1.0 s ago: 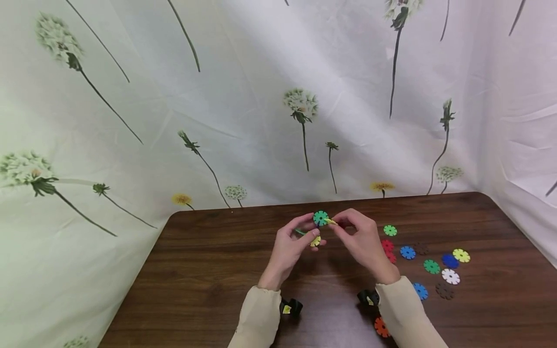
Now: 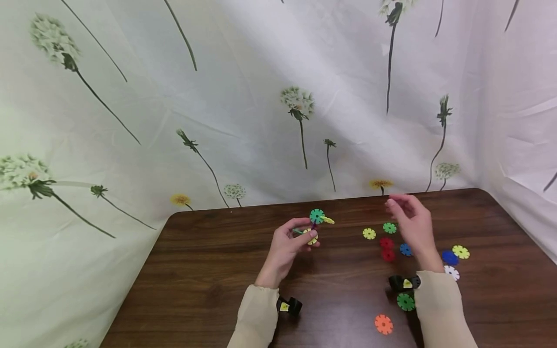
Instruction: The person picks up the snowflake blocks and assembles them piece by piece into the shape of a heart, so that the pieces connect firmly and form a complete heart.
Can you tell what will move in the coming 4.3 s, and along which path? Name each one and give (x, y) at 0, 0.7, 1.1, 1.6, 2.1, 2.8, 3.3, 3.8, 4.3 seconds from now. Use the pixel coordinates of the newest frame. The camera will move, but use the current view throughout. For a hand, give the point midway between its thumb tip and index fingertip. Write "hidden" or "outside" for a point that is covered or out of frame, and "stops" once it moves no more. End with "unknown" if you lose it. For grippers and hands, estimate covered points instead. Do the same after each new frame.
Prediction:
light green snowflake block: (389, 228) (389, 228) (388, 228) (389, 228) (394, 229) (376, 215) (359, 211) (339, 218) (336, 217)
right hand: (378, 200) (378, 226) (378, 228) (380, 229) (384, 229) (368, 211) (351, 210) (330, 216) (329, 215)

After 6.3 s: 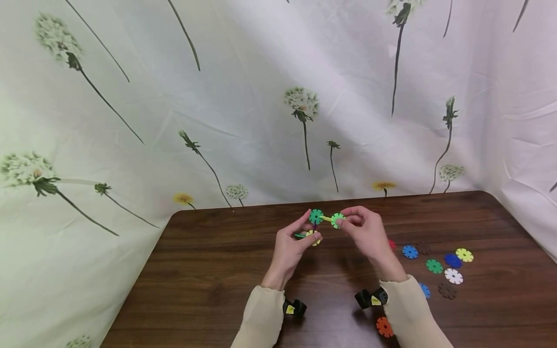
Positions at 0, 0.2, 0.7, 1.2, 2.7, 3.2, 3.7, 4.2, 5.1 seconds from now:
right hand: (328, 218) (329, 218) (325, 216) (324, 215) (326, 213) (353, 207) (376, 221) (361, 233) (362, 235)

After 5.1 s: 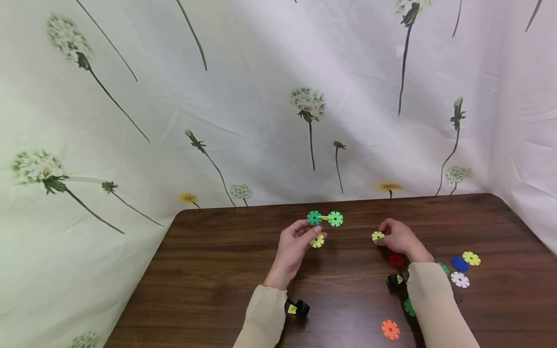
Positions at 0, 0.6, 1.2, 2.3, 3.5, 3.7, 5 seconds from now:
light green snowflake block: (335, 218) (328, 212) (328, 213) (329, 215) (326, 219) (324, 221) (323, 224)
yellow snowflake block: (378, 236) (374, 220) (363, 219) (343, 223) (338, 224) (337, 226) (334, 228)
right hand: (367, 237) (363, 220) (353, 217) (333, 223) (326, 226) (325, 228) (323, 230)

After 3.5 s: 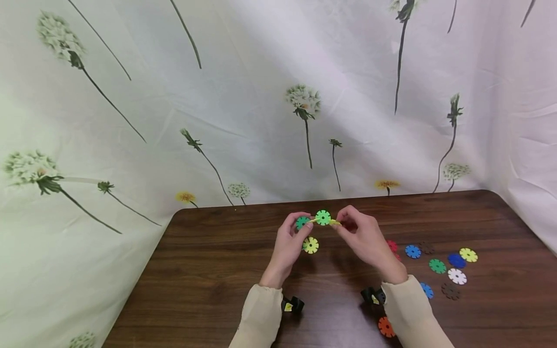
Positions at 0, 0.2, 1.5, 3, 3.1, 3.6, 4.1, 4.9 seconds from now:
right hand: (323, 224) (322, 226) (320, 229) (319, 227) (321, 226) (320, 224) (347, 209) (412, 221)

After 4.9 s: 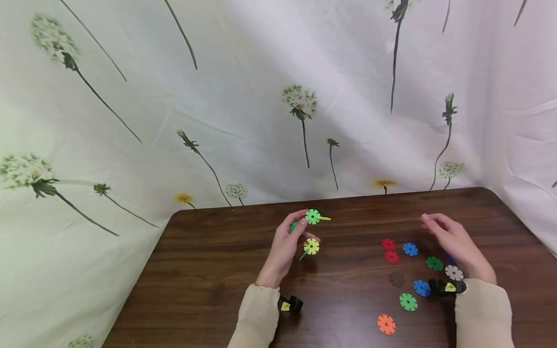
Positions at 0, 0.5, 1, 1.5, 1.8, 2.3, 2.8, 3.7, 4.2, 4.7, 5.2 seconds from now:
snowflake block assembly: (306, 230) (306, 230) (306, 230) (307, 231) (306, 231) (308, 231) (307, 232) (313, 236) stops
light green snowflake block: (312, 217) (312, 216) (313, 217) (313, 218) (313, 217) (314, 217) (314, 218) (321, 222) stops
yellow snowflake block: (325, 218) (324, 218) (325, 219) (326, 220) (325, 218) (326, 219) (326, 219) (333, 224) stops
blue snowflake block: (410, 249) (410, 249) (410, 249) (411, 250) (411, 248) (411, 236) (401, 227) (360, 229) (351, 228) (348, 226) (345, 226)
left hand: (296, 215) (296, 215) (296, 216) (296, 216) (296, 215) (298, 216) (298, 216) (305, 220) stops
right hand: (409, 219) (401, 240) (398, 250) (399, 250) (399, 248) (401, 235) (393, 227) (353, 227) (342, 225) (340, 224) (336, 224)

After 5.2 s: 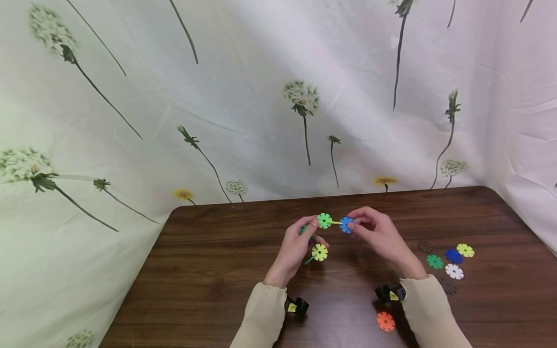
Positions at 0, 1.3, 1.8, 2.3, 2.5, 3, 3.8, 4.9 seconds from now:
yellow snowflake block: (336, 222) (331, 223) (326, 219) stops
blue snowflake block: (346, 224) (341, 225) (336, 219) stops
red snowflake block: (388, 242) (388, 242) (388, 242) (388, 242) (388, 242) (388, 242) (389, 241) (386, 229)
right hand: (337, 221) (330, 221) (354, 209) (386, 216) (384, 224) (375, 237) (378, 241) (375, 231)

